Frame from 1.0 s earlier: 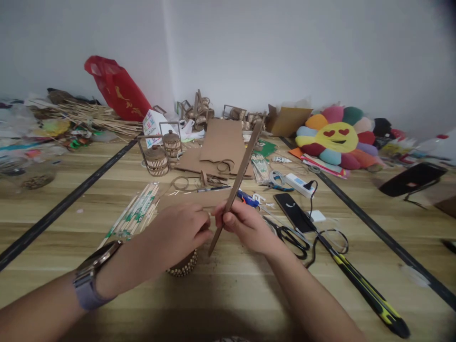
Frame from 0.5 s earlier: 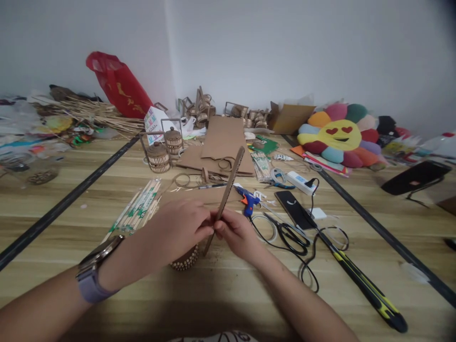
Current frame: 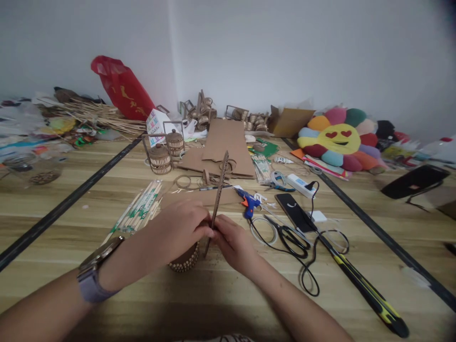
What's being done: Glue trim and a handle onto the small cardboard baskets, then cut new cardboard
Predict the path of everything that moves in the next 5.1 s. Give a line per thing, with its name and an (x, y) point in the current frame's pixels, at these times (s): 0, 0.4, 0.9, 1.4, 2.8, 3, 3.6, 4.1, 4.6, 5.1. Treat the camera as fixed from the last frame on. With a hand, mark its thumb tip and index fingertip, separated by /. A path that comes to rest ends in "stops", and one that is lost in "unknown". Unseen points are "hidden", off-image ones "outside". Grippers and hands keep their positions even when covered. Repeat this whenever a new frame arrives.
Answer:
long cardboard strip: (217, 203) (213, 207) (218, 205) (228, 204) (228, 203) (227, 203) (220, 204) (218, 208) (217, 209) (213, 207)
small round cardboard basket with handle strip: (184, 258) (183, 259) (176, 248) (175, 248) hidden hidden (168, 232) (168, 238) (166, 241) (172, 248)
left hand: (208, 227)/(205, 229) (205, 227)/(208, 224) (154, 214)/(167, 216) (159, 214)/(168, 222) (199, 227)/(205, 217) (196, 225)/(204, 215) (198, 234)/(197, 238) (205, 238)/(200, 242) (201, 241)/(204, 240) (152, 245)/(159, 225)
right hand: (208, 229)/(205, 235) (205, 232)/(207, 242) (207, 232)/(205, 239) (208, 231)/(206, 238) (208, 234)/(208, 244) (207, 235)/(206, 244) (204, 237)/(199, 241) (203, 240)/(195, 241) (199, 232)/(198, 232) (198, 228)/(199, 236)

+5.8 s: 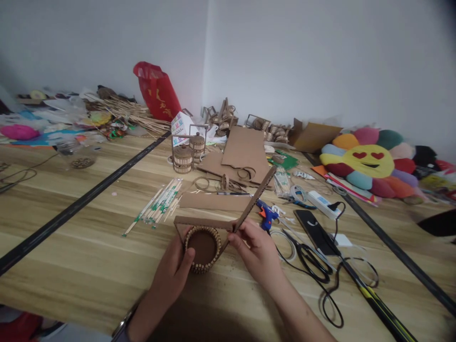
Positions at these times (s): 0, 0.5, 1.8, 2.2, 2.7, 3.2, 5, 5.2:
long cardboard strip: (247, 211) (249, 214) (246, 212) (249, 212) (251, 211) (256, 212) (184, 207) (183, 207)
left hand: (189, 246)/(192, 227) (177, 209)/(195, 198) (156, 209)/(192, 196) (172, 200)/(190, 202) (194, 213)/(176, 231) (198, 211)/(177, 224) (192, 227)/(195, 237) (191, 230)/(194, 236)
right hand: (230, 231)/(231, 239) (234, 231)/(233, 239) (231, 230)/(229, 237) (234, 230)/(231, 236) (234, 229)/(232, 237) (238, 228)/(234, 214) (192, 230)/(204, 224) (194, 232)/(204, 230)

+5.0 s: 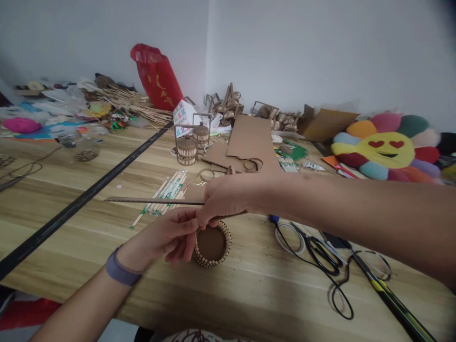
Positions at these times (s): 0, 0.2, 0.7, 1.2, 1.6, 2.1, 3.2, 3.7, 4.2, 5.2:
long cardboard strip: (191, 202) (190, 202) (181, 205) (182, 200) (185, 198) (189, 197) (265, 191) (272, 201) (273, 203) (267, 206)
left hand: (200, 223)/(203, 232) (199, 226)/(202, 231) (193, 226)/(198, 232) (190, 225)/(199, 227) (190, 225)/(200, 227) (192, 223)/(198, 230) (204, 213)/(190, 229) (204, 211)/(191, 227) (203, 213)/(191, 225) (198, 210)/(192, 220)
right hand: (200, 226)/(214, 220) (203, 228)/(214, 227) (203, 230)/(202, 234) (199, 227)/(200, 227) (197, 230)/(197, 229) (199, 226)/(202, 227) (247, 209)/(252, 216) (253, 209)/(250, 216) (257, 211)/(239, 208) (244, 224)/(235, 232)

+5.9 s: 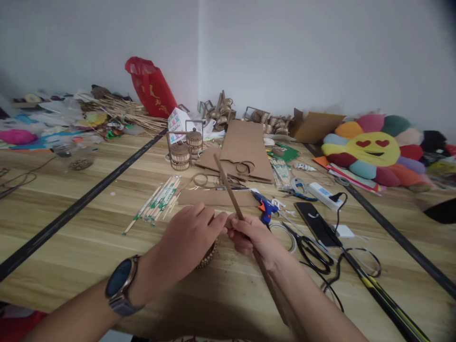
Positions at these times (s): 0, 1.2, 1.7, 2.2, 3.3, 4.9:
long cardboard strip: (247, 233) (244, 236) (243, 237) (241, 235) (245, 203) (271, 210)
small round cardboard basket with handle strip: (205, 256) hidden hidden hidden (219, 249) (212, 249)
left hand: (215, 224)/(221, 219) (226, 224)/(230, 220) (225, 221)/(228, 227) (227, 223)/(229, 230) (213, 228)/(220, 228) unknown
right hand: (229, 219)/(231, 231) (235, 223)/(232, 232) (232, 223)/(228, 231) (233, 226)/(230, 236) (232, 229)/(221, 221) (240, 239)/(230, 235)

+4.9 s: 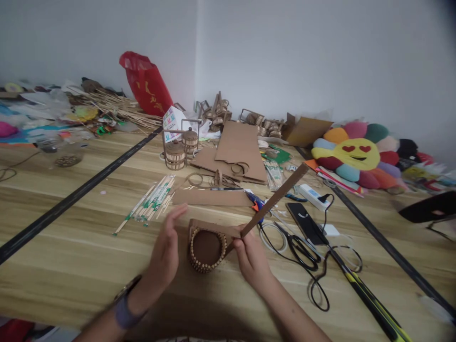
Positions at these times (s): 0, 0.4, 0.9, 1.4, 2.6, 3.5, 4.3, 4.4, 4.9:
long cardboard strip: (265, 210) (262, 210) (254, 209) (253, 209) (260, 211) (263, 212) (267, 210) stops
right hand: (235, 237)/(224, 234) (232, 238)/(224, 235) (229, 236)/(221, 234) (228, 239)/(224, 244) (233, 236)/(237, 247) (237, 234)/(241, 247) (237, 233)/(240, 245) (237, 234)/(240, 245) (238, 234)/(244, 246)

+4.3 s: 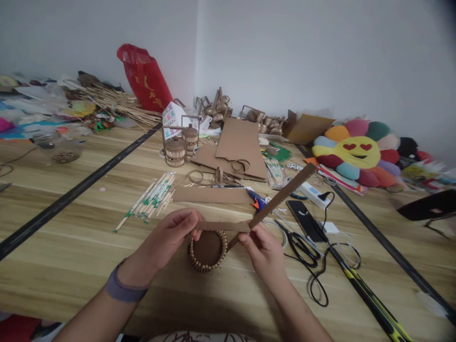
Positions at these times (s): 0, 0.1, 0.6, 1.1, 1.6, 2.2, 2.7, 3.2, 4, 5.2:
long cardboard strip: (269, 208) (270, 208) (271, 208) (269, 213) (266, 226) (261, 242) (260, 236) (256, 240) (260, 214) (255, 213)
small round cardboard basket with handle strip: (207, 248) (208, 248) (208, 248) (209, 252) (211, 252) (212, 251) (211, 251) (212, 250) (211, 261) (210, 265)
left hand: (200, 213)/(192, 237) (201, 213)/(191, 236) (201, 212)/(194, 236) (240, 225)/(227, 238) (240, 228)/(224, 238) (246, 228)/(227, 238) (242, 229)/(227, 240) (251, 226)/(235, 227) (245, 232)/(239, 232) (237, 235)/(231, 239)
right hand: (239, 231)/(242, 242) (239, 232)/(242, 242) (240, 231)/(246, 243) (242, 235)/(243, 239) (249, 227)/(249, 233) (249, 234)/(245, 234) (246, 234)/(243, 237) (250, 228)/(244, 230) (249, 217)/(244, 225) (230, 241)/(224, 234)

